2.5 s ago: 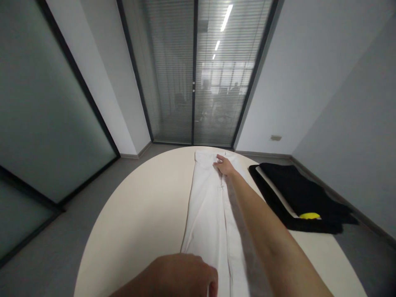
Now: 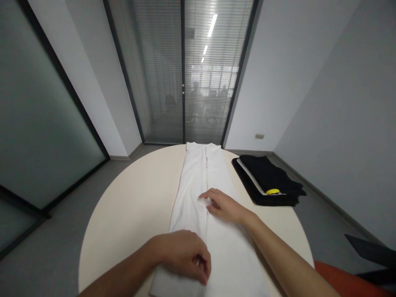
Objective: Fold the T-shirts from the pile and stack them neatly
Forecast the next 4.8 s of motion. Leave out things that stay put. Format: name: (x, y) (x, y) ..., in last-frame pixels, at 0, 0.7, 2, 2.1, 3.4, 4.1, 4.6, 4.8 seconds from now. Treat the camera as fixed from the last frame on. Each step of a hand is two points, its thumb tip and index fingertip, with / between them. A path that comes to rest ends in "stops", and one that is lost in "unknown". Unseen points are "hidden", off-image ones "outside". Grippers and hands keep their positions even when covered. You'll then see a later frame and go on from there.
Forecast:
left hand: (206, 283)/(206, 278) (174, 193)/(175, 191) (188, 217)/(193, 201) (182, 206)/(186, 195) (173, 195)/(174, 191) (182, 212)/(186, 197) (181, 210)/(180, 195) (182, 219)/(186, 209)
right hand: (210, 208)/(200, 202) (208, 225)/(202, 219) (209, 276)/(192, 271) (207, 261)/(191, 258) (182, 296)/(181, 285) (183, 281)/(177, 269) (193, 243)/(188, 211) (197, 245)/(193, 227)

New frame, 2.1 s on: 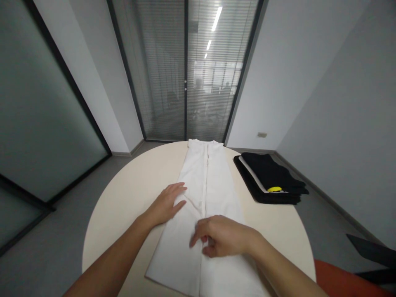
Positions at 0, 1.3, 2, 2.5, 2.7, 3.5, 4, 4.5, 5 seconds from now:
white garment: (206, 194) (204, 194) (205, 194) (205, 194) (205, 194) (205, 195) (205, 193) (202, 208) (199, 199)
left hand: (183, 201)/(187, 190) (175, 190)/(176, 187) (183, 207)/(187, 193) (182, 205)/(181, 191) (183, 214)/(188, 204) (184, 222)/(184, 218) (185, 205)/(186, 204) (179, 234)/(177, 241) (181, 192)/(184, 195)
right hand: (208, 254)/(192, 251) (183, 287)/(182, 276) (184, 273)/(178, 261) (194, 237)/(189, 206) (198, 239)/(194, 221) (201, 293)/(197, 279) (212, 199)/(208, 198) (210, 247)/(208, 237) (210, 195)/(204, 193)

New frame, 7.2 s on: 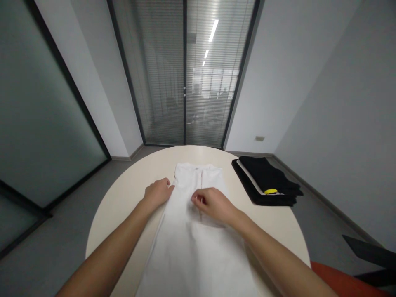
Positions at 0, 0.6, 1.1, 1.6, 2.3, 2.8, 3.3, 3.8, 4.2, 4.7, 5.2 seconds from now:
white garment: (196, 228) (195, 219) (194, 219) (196, 222) (196, 224) (200, 211) (199, 203) (199, 197) stops
left hand: (173, 187)/(169, 187) (173, 184)/(172, 186) (179, 186)/(179, 178) (178, 204)/(173, 206) (165, 228)/(166, 223) (179, 171)/(177, 170) (178, 178)/(177, 166) (176, 170)/(180, 164) (179, 173)/(180, 164) (188, 183)/(186, 174) (192, 198)/(193, 187)
right hand: (194, 201)/(193, 204) (180, 163)/(183, 164) (183, 163)/(182, 163) (209, 199)/(216, 204) (231, 243)/(232, 233) (228, 177)/(227, 176) (218, 175)/(221, 165) (222, 167)/(221, 161) (220, 169)/(219, 162) (200, 185)/(199, 176) (199, 203)/(195, 192)

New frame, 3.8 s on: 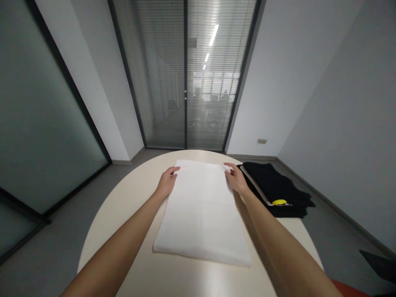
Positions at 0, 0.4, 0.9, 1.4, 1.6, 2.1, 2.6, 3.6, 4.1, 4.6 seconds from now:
white garment: (201, 206) (201, 208) (201, 209) (201, 209) (201, 209) (201, 209) (200, 212) (202, 203) (203, 221) (199, 223)
left hand: (176, 177)/(180, 170) (180, 180)/(181, 170) (189, 192)/(187, 181) (194, 208)/(194, 196) (195, 211)/(193, 196) (186, 193)/(180, 182) (183, 175)/(178, 167) (183, 168)/(181, 165) (169, 218)/(166, 213) (159, 212)/(162, 218)
right hand: (225, 174)/(223, 167) (223, 175)/(221, 168) (202, 194)/(201, 183) (201, 214)/(197, 201) (207, 207)/(206, 196) (212, 194)/(217, 184) (218, 178)/(224, 172) (227, 166)/(225, 162) (243, 233)/(236, 223) (243, 252)/(241, 242)

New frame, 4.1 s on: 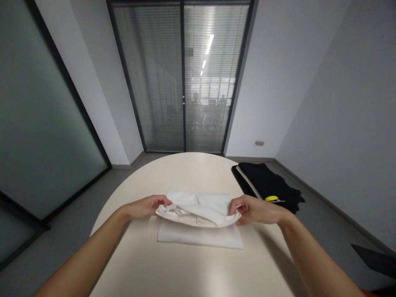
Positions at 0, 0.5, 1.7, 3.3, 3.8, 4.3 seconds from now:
white garment: (199, 216) (197, 219) (197, 218) hidden (268, 180) (269, 181)
left hand: (168, 214)/(165, 210) (158, 210)/(162, 216) (183, 196)/(185, 195) (182, 208)/(182, 199) (181, 209)/(181, 199) (181, 203)/(181, 197)
right hand: (236, 226)/(231, 218) (237, 244)/(236, 236) (218, 242)/(193, 227) unknown

